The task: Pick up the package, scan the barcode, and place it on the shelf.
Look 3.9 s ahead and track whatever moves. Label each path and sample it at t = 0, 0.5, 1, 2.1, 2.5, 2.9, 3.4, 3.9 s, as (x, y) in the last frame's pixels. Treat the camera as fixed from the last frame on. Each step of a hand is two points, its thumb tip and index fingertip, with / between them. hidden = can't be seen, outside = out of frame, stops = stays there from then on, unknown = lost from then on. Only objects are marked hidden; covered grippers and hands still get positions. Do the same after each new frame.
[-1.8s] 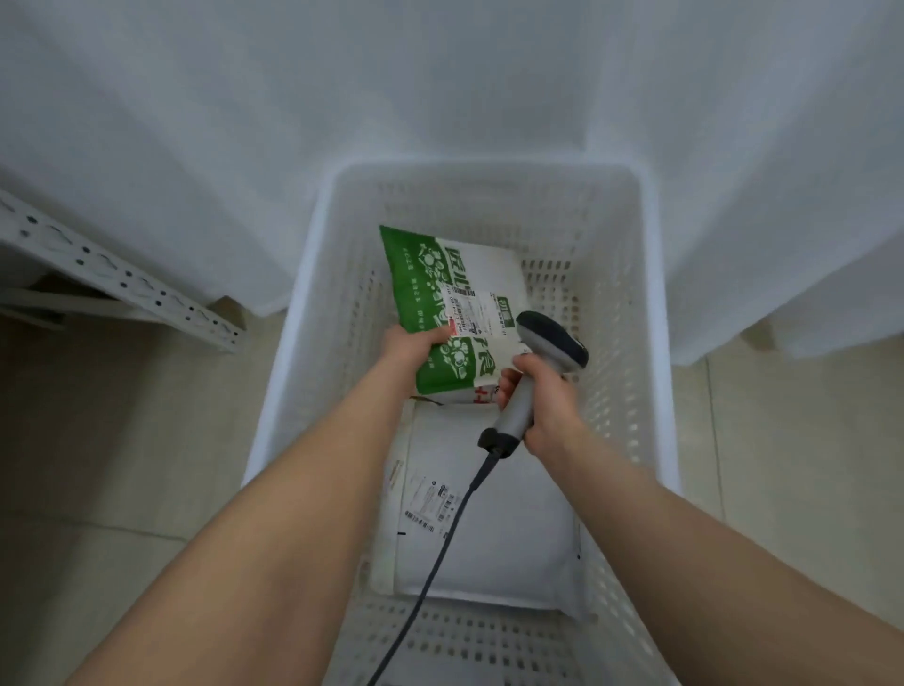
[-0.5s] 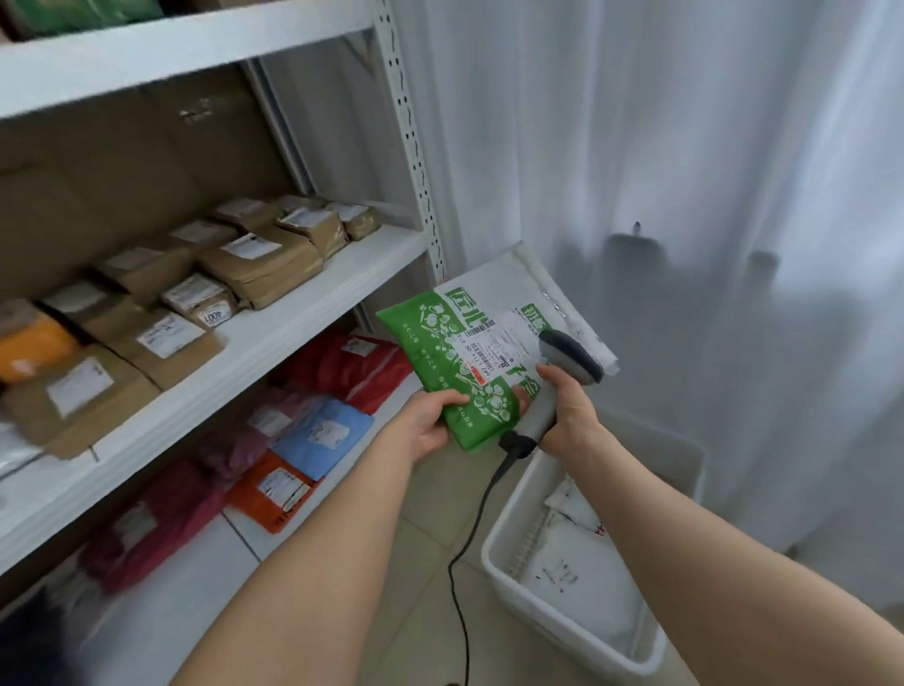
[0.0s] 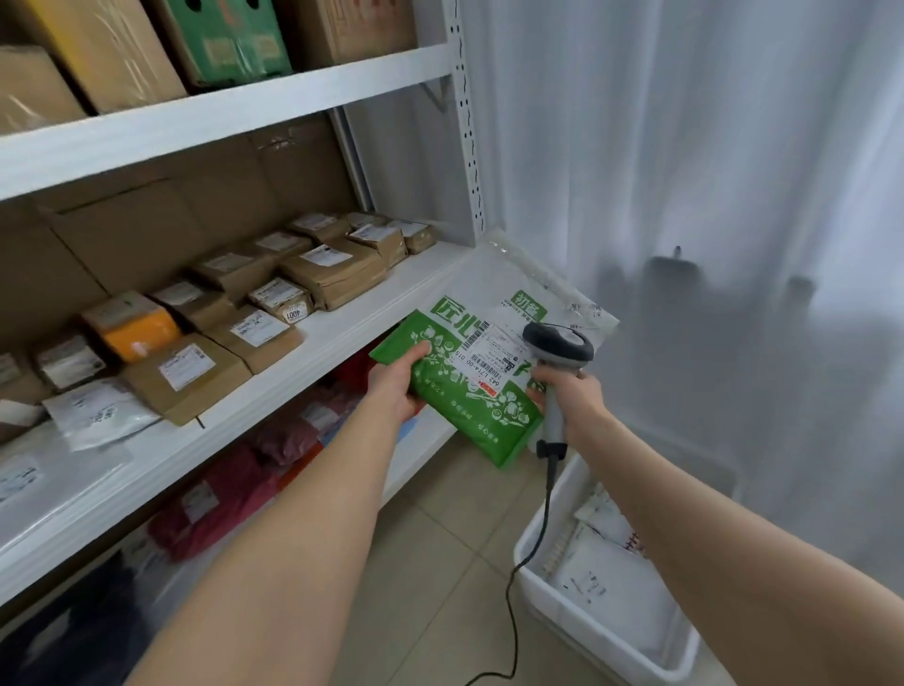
green and white mailer bag: (494, 349) (468, 347) (446, 413) (475, 384) (450, 385) (446, 395) stops
gray corded barcode scanner: (555, 371) (529, 374) (523, 361) (569, 367) (552, 371) (495, 385) (494, 379) (493, 378)
left hand: (439, 347)/(429, 349) (429, 358)/(429, 357) (439, 384)/(438, 360) (434, 369)/(430, 362) (410, 365)/(405, 364) (409, 370)/(403, 372) (404, 369)/(399, 370) (399, 376)/(399, 374)
right hand: (532, 378)/(540, 369) (499, 374)/(508, 370) (493, 370)/(505, 361) (538, 362)/(550, 362) (526, 373)/(530, 372) (471, 390)/(475, 390) stops

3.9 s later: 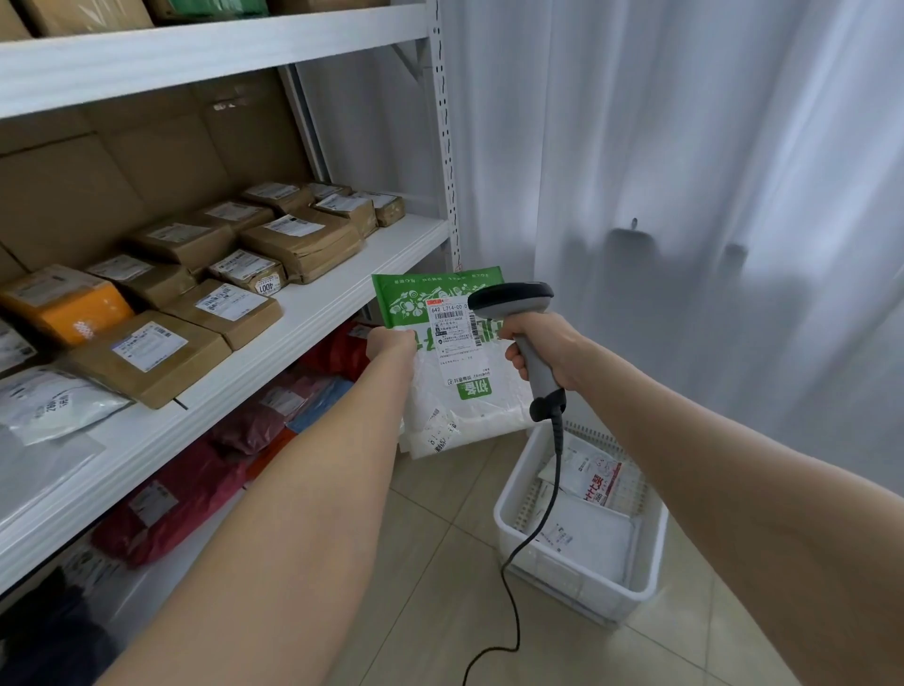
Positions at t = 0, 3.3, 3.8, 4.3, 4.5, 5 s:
green and white mailer bag: (455, 359) hidden (243, 530) (246, 518) stops
gray corded barcode scanner: (521, 328) (276, 528) (279, 526) (309, 509) (334, 494) (502, 458)
right hand: (503, 337)/(502, 338) (261, 537)/(267, 537) (265, 536)/(271, 533) (293, 519)/(298, 516) (320, 504)/(325, 499) (482, 467)/(487, 461)

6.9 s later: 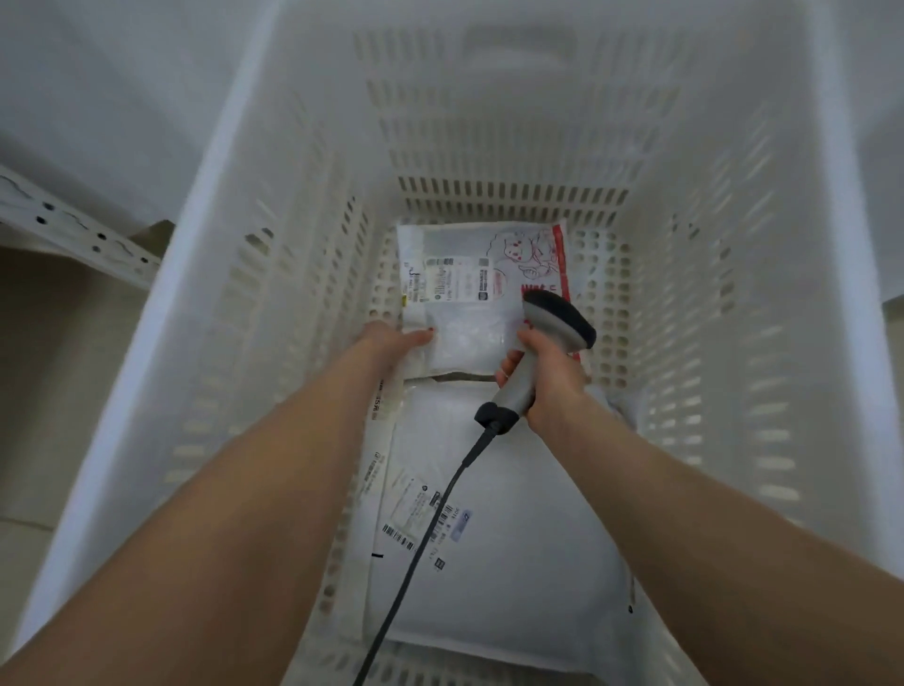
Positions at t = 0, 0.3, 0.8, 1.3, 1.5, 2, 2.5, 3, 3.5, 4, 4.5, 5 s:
white mailer bag with red print: (477, 297) (459, 258) hidden hidden hidden hidden hidden hidden hidden hidden hidden hidden
gray corded barcode scanner: (542, 345) (568, 317) hidden hidden hidden hidden hidden hidden hidden hidden hidden hidden
left hand: (432, 332)/(392, 337) (426, 302)/(421, 294) unknown
right hand: (508, 335)/(507, 347) (522, 316)/(523, 326) unknown

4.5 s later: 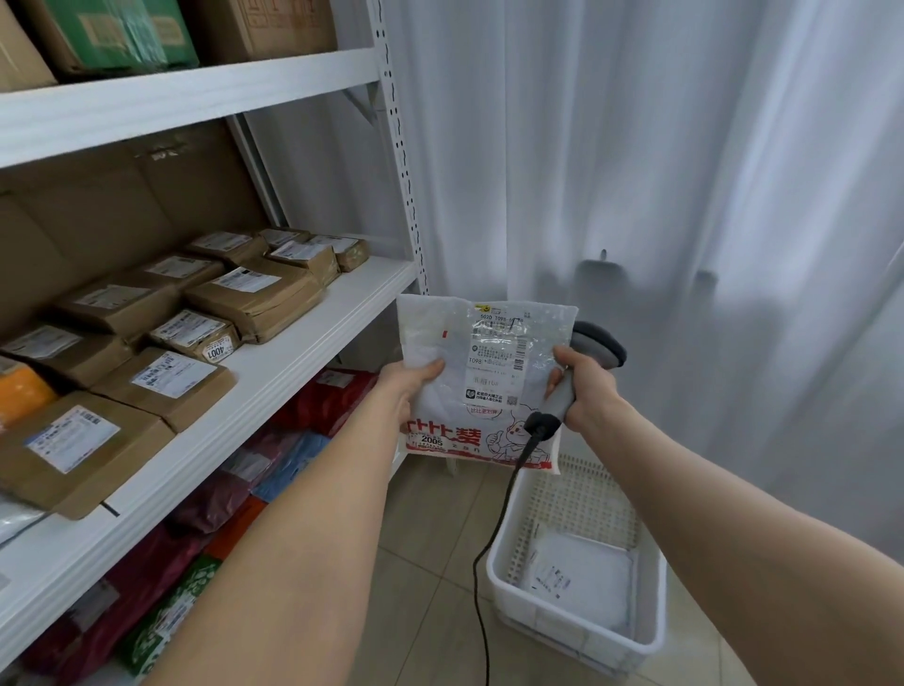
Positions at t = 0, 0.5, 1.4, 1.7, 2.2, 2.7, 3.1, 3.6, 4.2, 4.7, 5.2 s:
white mailer bag with red print: (483, 379) (463, 387) (446, 396) (444, 397) (436, 399) (427, 398) (420, 407) (395, 474) (322, 677) outside outside
gray corded barcode scanner: (582, 366) (537, 365) (524, 362) (519, 361) (503, 363) (490, 362) (485, 377) (488, 475) (435, 648) outside outside
left hand: (447, 365)/(437, 369) (433, 373)/(417, 381) (416, 380)/(396, 392) (413, 382)/(393, 393) (402, 383)/(384, 395) (389, 384)/(371, 395) (381, 390)/(368, 402) (351, 447)/(333, 466) outside outside outside
right hand: (548, 351)/(555, 354) (513, 371)/(514, 370) (505, 372)/(505, 371) (497, 369)/(498, 369) (484, 372)/(484, 370) (470, 370)/(472, 369) (459, 383)/(462, 383) (454, 482)/(466, 481) (406, 672)/(417, 661) outside outside

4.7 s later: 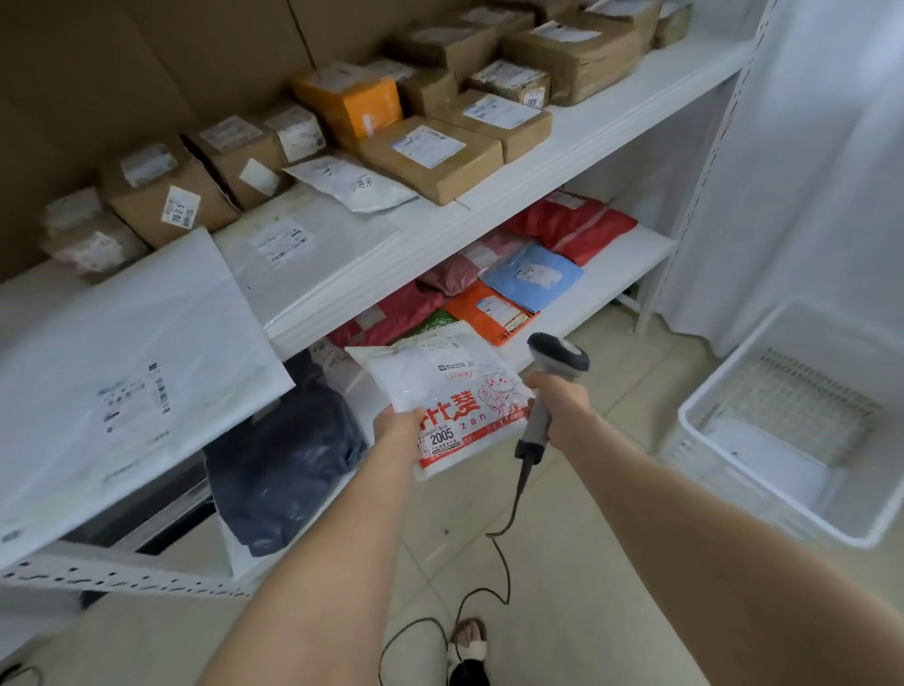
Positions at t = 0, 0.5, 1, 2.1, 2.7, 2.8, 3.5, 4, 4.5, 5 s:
white mailer bag with red print: (449, 396) (392, 374) (393, 388) (386, 376) stops
gray corded barcode scanner: (552, 378) (439, 377) (425, 393) (485, 355) (742, 316) (797, 313) outside outside (855, 414) (800, 444)
left hand: (422, 413)/(421, 414) (378, 389)/(379, 394) (375, 402)/(364, 400) (432, 361)/(436, 355) (635, 292)/(640, 283) (678, 285)/(684, 274) (814, 276)/(800, 270) (837, 329)/(824, 327) (780, 400)/(770, 397) (742, 438)/(701, 425)
right hand: (521, 387)/(534, 386) (420, 384)/(423, 379) (409, 403)/(414, 400) (464, 356)/(470, 353) (706, 306)/(714, 311) (758, 296)/(764, 305) (882, 289)/(888, 288) outside (832, 414)/(833, 413) (785, 439)/(787, 445)

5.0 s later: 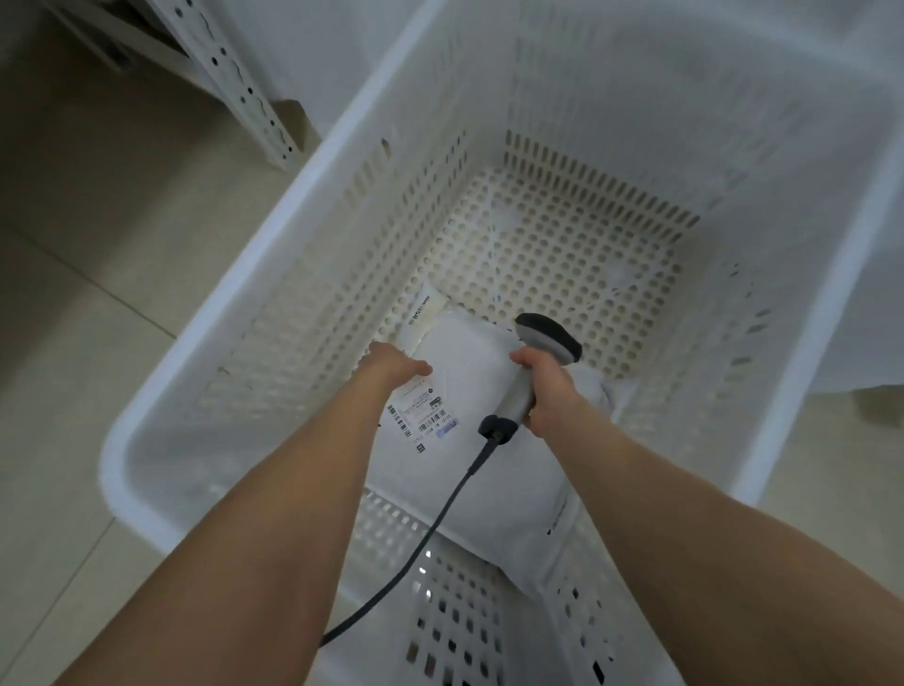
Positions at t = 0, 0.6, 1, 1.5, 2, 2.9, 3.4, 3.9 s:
large white padded mailer: (480, 438) (463, 419) (450, 377) outside hidden hidden hidden hidden
gray corded barcode scanner: (535, 361) (522, 340) (553, 293) (808, 69) hidden hidden hidden hidden
left hand: (437, 368)/(375, 350) (421, 344)/(400, 326) (458, 302)/(434, 301) outside unknown
right hand: (504, 358)/(516, 365) (488, 347)/(496, 347) (504, 299)/(496, 299) (668, 4)/(622, 90) unknown

